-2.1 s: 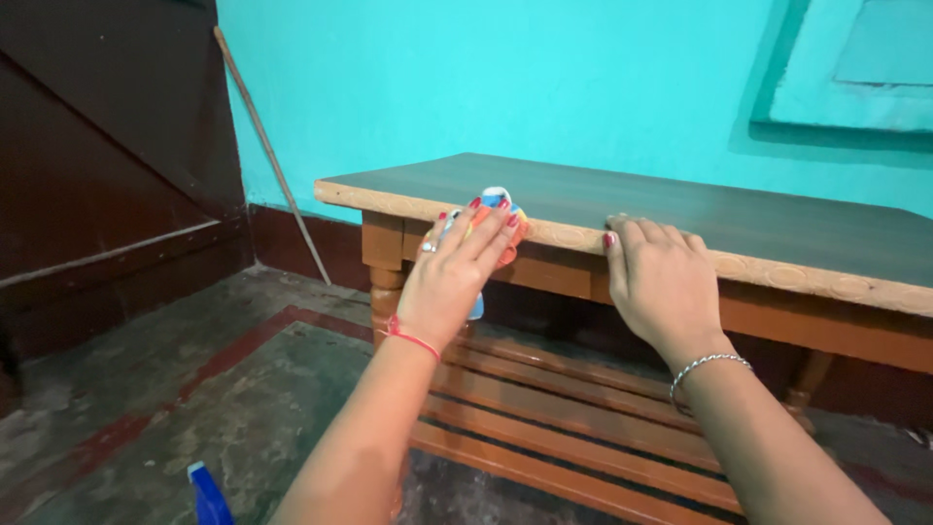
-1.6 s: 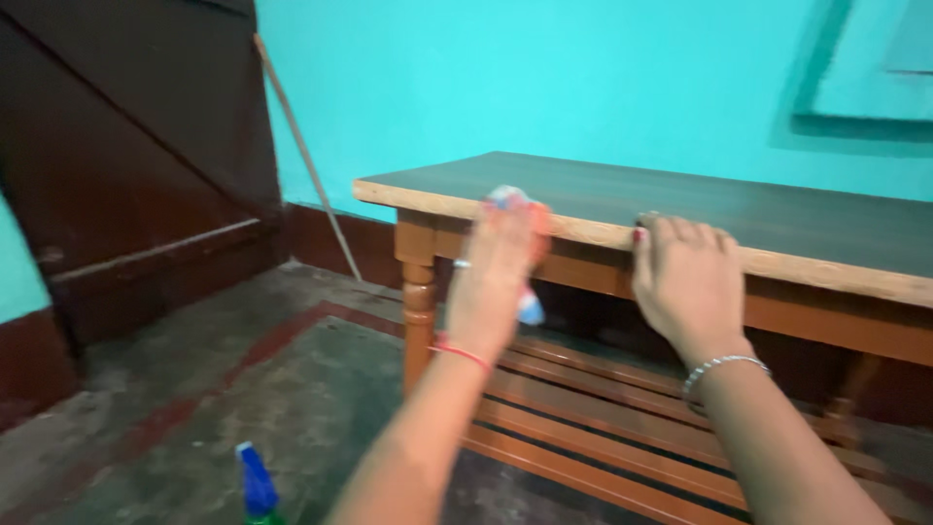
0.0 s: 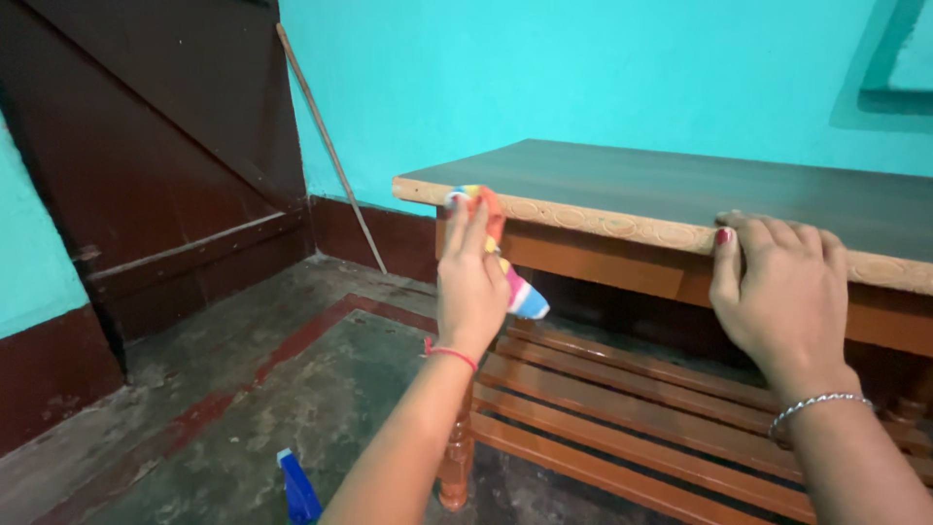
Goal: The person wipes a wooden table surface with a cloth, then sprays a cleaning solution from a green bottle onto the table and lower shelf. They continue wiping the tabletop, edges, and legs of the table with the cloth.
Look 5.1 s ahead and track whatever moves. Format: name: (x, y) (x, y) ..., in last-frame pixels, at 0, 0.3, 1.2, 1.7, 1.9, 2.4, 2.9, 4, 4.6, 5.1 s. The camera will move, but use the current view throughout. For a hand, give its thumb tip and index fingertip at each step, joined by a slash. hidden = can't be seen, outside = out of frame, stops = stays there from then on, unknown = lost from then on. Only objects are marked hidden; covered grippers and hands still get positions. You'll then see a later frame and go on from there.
multicolored striped cloth: (499, 251) (462, 254) (563, 244) (543, 253) (540, 242) (654, 269) (809, 324) (901, 338) (902, 340) outside
left hand: (483, 253)/(474, 200) (445, 242)/(417, 213) (603, 293)/(575, 234) (553, 281)/(510, 226) (572, 278)/(521, 225) (718, 331)/(659, 256) (853, 431)/(879, 343) (872, 293)/(844, 258) (866, 279)/(854, 265) (864, 282)/(856, 265)
right hand: (728, 236)/(730, 231) (733, 238)/(736, 238) (735, 234)/(740, 234) (784, 279)/(779, 236) (926, 292)/outside (905, 275)/(913, 281) (901, 293)/(906, 261) (845, 366)/(859, 348) (809, 361)/(804, 337) outside/(922, 347)

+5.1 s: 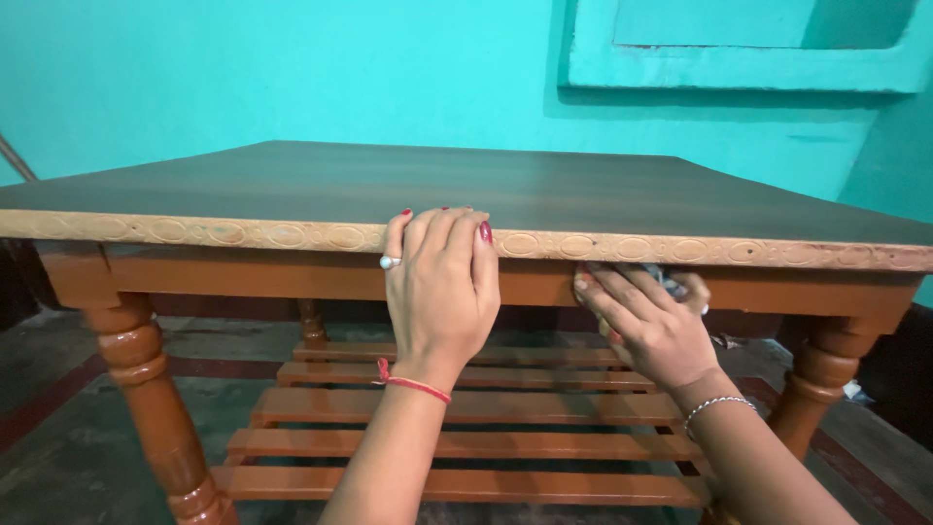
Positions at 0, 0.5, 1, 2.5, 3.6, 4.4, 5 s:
multicolored striped cloth: (652, 281) (721, 286) (681, 278) (839, 314) (874, 299) (864, 324) (832, 293)
left hand: (483, 235)/(481, 218) (494, 226)/(476, 213) (679, 226)/(641, 197) (709, 222)/(672, 234) (720, 228)/(695, 234) (714, 230)/(689, 235) (725, 234)/(701, 237)
right hand: (608, 321)/(580, 281) (671, 327)/(651, 277) (613, 337)/(612, 302) (846, 329)/(880, 280) (899, 266)/outside (839, 340)/(882, 315) (821, 290)/(894, 275)

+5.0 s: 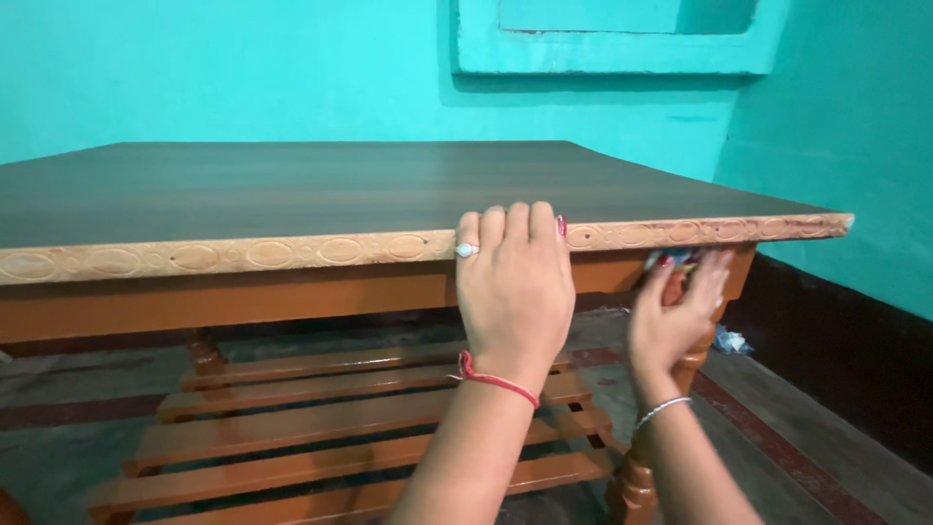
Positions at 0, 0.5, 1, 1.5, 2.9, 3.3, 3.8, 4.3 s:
multicolored striped cloth: (675, 265) (600, 300) (616, 280) (448, 293) (518, 323) (369, 382) (307, 393) (338, 361)
left hand: (562, 226)/(543, 230) (561, 240)/(543, 240) (279, 253)/(256, 205) (290, 261)/(252, 236) (307, 262)/(259, 222) (320, 280)/(269, 219) (280, 381)/(307, 346) (325, 337)/(329, 314)
right hand: (666, 264)/(717, 245) (534, 297)/(577, 255) (601, 289)/(657, 245) (435, 315)/(467, 262) (543, 294)/(530, 274) (379, 332)/(358, 325) (306, 372)/(295, 337) (284, 246)/(288, 212)

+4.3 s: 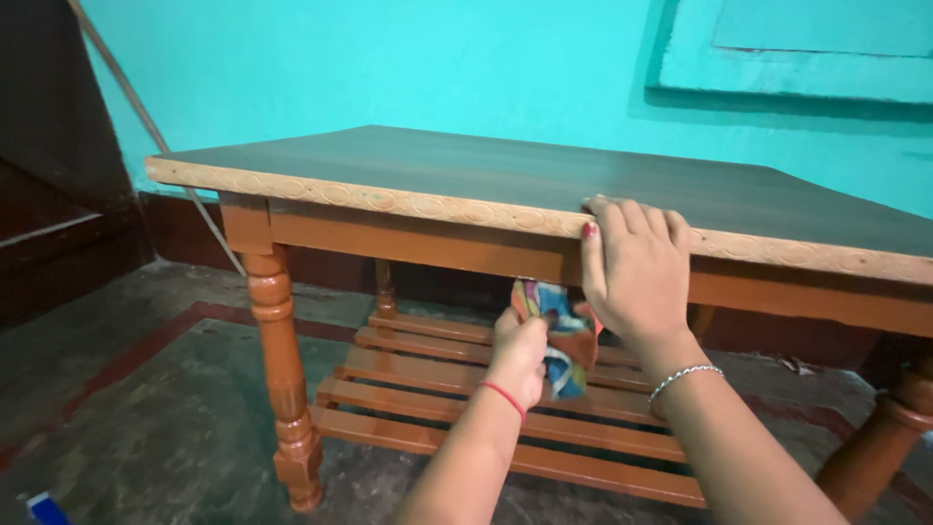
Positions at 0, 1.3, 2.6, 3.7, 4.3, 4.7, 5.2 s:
multicolored striped cloth: (560, 335) (456, 269) (229, 245) (477, 281) (717, 345) (767, 368) (849, 368)
left hand: (554, 312)/(557, 294) (477, 304)/(496, 265) (290, 243)/(252, 222) (507, 260)/(461, 235) (689, 313)/(694, 297) (737, 332)/(744, 304) (824, 332)/(823, 302)
right hand: (589, 228)/(591, 202) (590, 228)/(589, 220) (604, 230)/(606, 225) (613, 260)/(604, 201) (870, 277)/(892, 227) (864, 267)/(877, 226) (869, 279)/(878, 238)

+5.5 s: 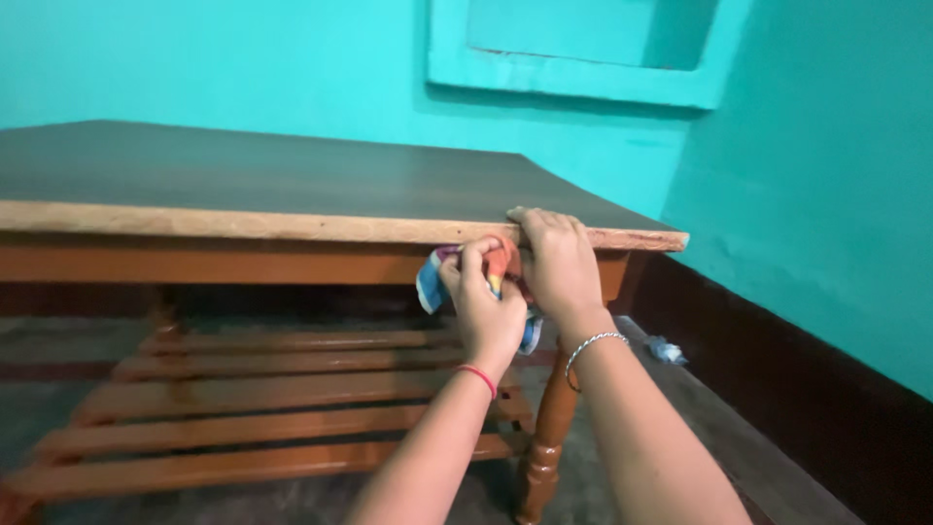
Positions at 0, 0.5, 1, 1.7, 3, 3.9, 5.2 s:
multicolored striped cloth: (488, 277) (459, 284) (504, 315) (536, 284) (582, 282) (576, 266) (576, 318)
left hand: (504, 285)/(497, 244) (464, 292)/(442, 261) (493, 305)/(487, 284) (557, 302)/(556, 282) (643, 285)/(657, 262) (628, 282)/(648, 256) (568, 310)/(560, 283)
right hand: (526, 243)/(515, 213) (522, 241)/(521, 208) (516, 240)/(516, 207) (577, 299)/(583, 262) (641, 323)/(597, 312) (648, 322)/(590, 318) (618, 321)/(588, 308)

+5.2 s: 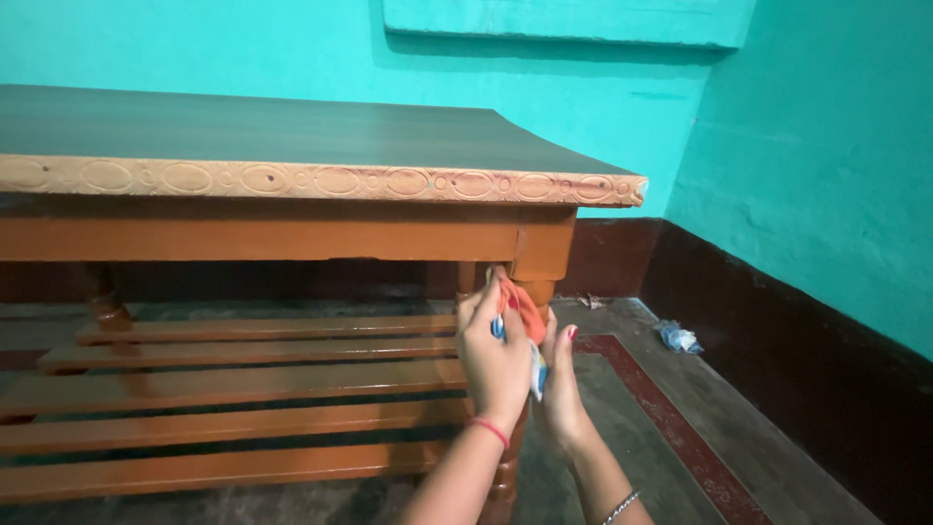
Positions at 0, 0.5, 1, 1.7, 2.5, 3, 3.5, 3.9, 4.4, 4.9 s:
multicolored striped cloth: (519, 321) (503, 338) (519, 381) (514, 364) (531, 348) (480, 348) (528, 383) (529, 390) (540, 339) (531, 427)
left hand: (509, 310)/(498, 273) (497, 309)/(490, 282) (515, 357)/(506, 329) (546, 380)/(555, 340) (540, 379)/(549, 345) (480, 354)/(477, 313) (527, 340)/(523, 336) (524, 355)/(524, 331) (525, 295)/(517, 263) (522, 381)/(519, 366)
right hand: (577, 326)/(548, 308) (580, 328)/(544, 301) (583, 327)/(544, 295) (627, 338)/(546, 328) (613, 345)/(532, 343) (607, 341)/(544, 337) (593, 344)/(532, 335) (582, 348)/(536, 333) (585, 351)/(536, 340) (600, 349)/(528, 340)

